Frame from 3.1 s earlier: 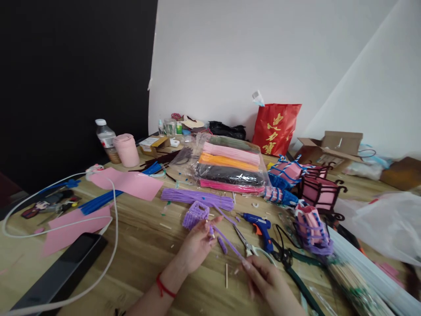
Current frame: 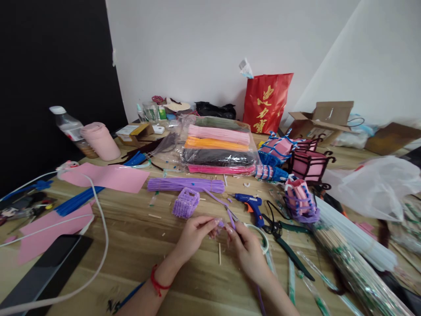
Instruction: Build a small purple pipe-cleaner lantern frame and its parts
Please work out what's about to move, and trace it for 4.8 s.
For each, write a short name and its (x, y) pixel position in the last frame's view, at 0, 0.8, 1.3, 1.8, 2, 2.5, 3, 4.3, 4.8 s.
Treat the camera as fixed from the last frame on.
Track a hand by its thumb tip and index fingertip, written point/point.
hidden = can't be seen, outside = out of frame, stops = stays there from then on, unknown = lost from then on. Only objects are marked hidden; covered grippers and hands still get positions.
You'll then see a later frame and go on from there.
long purple pipe cleaner: (243, 248) (233, 243) (251, 278) (250, 281) (246, 279) (239, 248) (214, 237) (209, 239) (236, 298)
short stick with purple wrapping: (220, 225) (212, 227) (214, 231) (215, 228) (215, 227) (211, 229) (211, 230) (213, 227) (215, 232)
left hand: (219, 222)/(222, 230) (214, 221)/(219, 223) (218, 225)/(222, 230) (219, 232)/(221, 230) (218, 229)/(219, 231) (215, 225)/(214, 229) (211, 225)/(215, 220) (214, 223)/(211, 227) (212, 226)/(214, 224)
right hand: (228, 228)/(227, 240) (222, 236)/(218, 239) (219, 241)/(210, 237) (224, 235)/(213, 234) (224, 233)/(213, 233) (226, 239)/(222, 242) (218, 244)/(210, 239) (211, 253)/(202, 250) (224, 232)/(217, 244)

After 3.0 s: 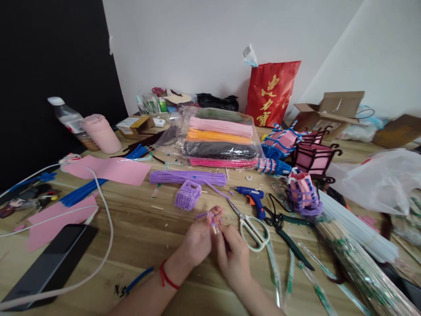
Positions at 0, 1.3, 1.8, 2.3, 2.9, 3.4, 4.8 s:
long purple pipe cleaner: (216, 228) (211, 229) (237, 284) (211, 234) (215, 232) (226, 229) (215, 185)
short stick with purple wrapping: (212, 221) (214, 218) (216, 223) (213, 219) (215, 224) (215, 221) (195, 203)
white-handled scissors: (245, 221) (245, 221) (245, 221) (245, 221) (245, 221) (245, 221) (276, 249)
left hand: (213, 217)/(217, 211) (216, 215)/(213, 218) (214, 217)/(216, 216) (215, 218)/(215, 222) (212, 216)/(212, 212) (215, 216)/(216, 224) (197, 205)/(195, 206)
right hand: (219, 235)/(212, 230) (212, 243)/(204, 240) (225, 223)/(219, 234) (213, 247)/(204, 249) (217, 238)/(209, 244) (231, 232)/(226, 243) (283, 265)/(271, 253)

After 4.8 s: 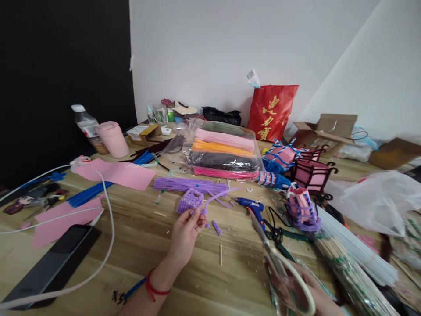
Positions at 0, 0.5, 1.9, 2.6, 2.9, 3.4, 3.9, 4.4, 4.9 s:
long purple pipe cleaner: (221, 194) (239, 215) (260, 250) (259, 254) (269, 275) stops
short stick with purple wrapping: (199, 211) (212, 223) (217, 229) (218, 229) (220, 230) (220, 231) (222, 234) (222, 231) (223, 240)
white-handled scissors: (276, 259) (244, 260) (239, 264) (240, 265) (243, 254) (241, 242) stops
left hand: (202, 212)/(200, 214) (211, 220)/(212, 227) (215, 223)/(213, 241) (218, 224)/(215, 241) (217, 224)/(216, 240) (217, 226)/(218, 236) (220, 231)/(221, 240) (223, 232)/(223, 241) (223, 242)/(226, 249)
right hand: (283, 277)/(271, 266) (239, 286)/(245, 262) (230, 276)/(237, 272) (227, 273)/(235, 276) (233, 259)/(243, 264) (229, 240)/(228, 246) (229, 231)/(222, 250) (227, 238)/(224, 251) (229, 237)/(231, 257)

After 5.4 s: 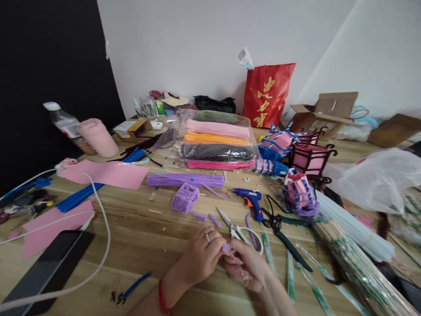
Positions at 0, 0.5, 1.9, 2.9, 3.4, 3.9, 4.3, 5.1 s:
long purple pipe cleaner: (253, 235) (253, 235) (253, 235) (256, 218) (253, 216) (256, 220) (239, 214) (230, 220)
short stick with purple wrapping: (225, 248) (222, 225) (200, 208) stops
short bare wooden stick: hidden hidden hidden hidden (217, 195) (230, 213) (221, 216) (217, 215)
left hand: (223, 246)/(224, 250) (214, 224)/(215, 231) (204, 184)/(208, 185) (201, 189)/(202, 192) (217, 196)/(217, 196) (230, 217)/(225, 215) (221, 211)/(214, 218) (223, 213)/(217, 204)
right hand: (224, 241)/(233, 257) (239, 224)/(231, 234) (259, 226)/(255, 226) (247, 222)/(244, 224) (249, 217)/(244, 217) (256, 212)/(253, 210) (247, 216)/(241, 216) (232, 223)/(229, 219)

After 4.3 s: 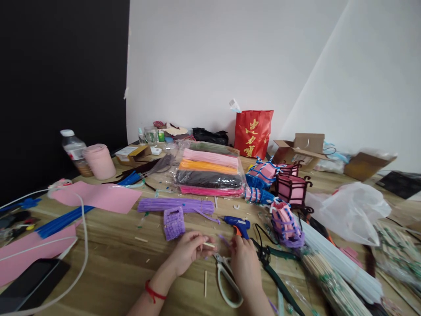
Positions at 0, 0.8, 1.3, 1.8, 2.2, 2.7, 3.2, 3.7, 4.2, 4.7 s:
long purple pipe cleaner: (227, 242) (217, 247) (218, 254) (218, 261) (221, 265) (254, 293) (217, 257) (217, 269) (219, 272) (221, 267)
short bare wooden stick: (209, 245) (205, 243) (211, 247) (210, 241) (211, 242) (221, 263) (211, 243) (213, 248) (215, 254) (217, 255)
left hand: (209, 239)/(202, 246) (211, 241)/(206, 231) (216, 246)/(217, 243) (211, 239)/(206, 252) (210, 242)/(206, 249) (223, 258)/(221, 270) (209, 242)/(206, 253) (213, 248)/(209, 258) (214, 243)/(213, 260) (222, 248)/(214, 264)
right hand: (236, 247)/(230, 246) (220, 253)/(218, 249) (220, 257)/(218, 255) (215, 259)/(211, 262) (216, 263)/(213, 263) (240, 248)/(243, 266) (217, 262)/(215, 272) (221, 263)/(222, 280) (225, 258)/(221, 270) (225, 259)/(220, 264)

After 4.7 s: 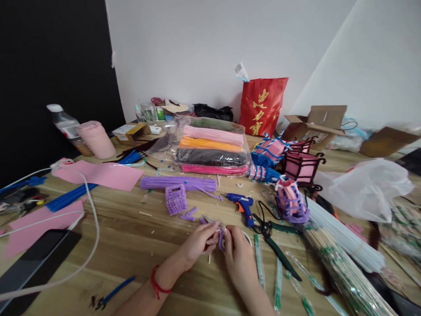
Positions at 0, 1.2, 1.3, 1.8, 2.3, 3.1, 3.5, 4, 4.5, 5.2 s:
long purple pipe cleaner: (221, 241) (223, 235) (228, 236) (219, 233) (222, 232) (231, 259) (237, 281) (230, 280) (211, 273) (215, 272)
left hand: (222, 223)/(215, 238) (217, 228)/(219, 238) (221, 233)/(223, 243) (214, 222)/(212, 236) (217, 224)/(217, 236) (219, 227)/(222, 225) (222, 224)/(221, 228) (224, 229)/(223, 231) (220, 223)/(219, 231) (220, 226)/(218, 235)
right hand: (226, 233)/(221, 237) (229, 239)/(225, 243) (237, 231)/(234, 236) (222, 242)/(217, 250) (224, 234)/(219, 242) (229, 231)/(224, 236) (226, 232)/(221, 240) (225, 232)/(221, 243) (225, 237)/(222, 245) (225, 235)/(220, 241)

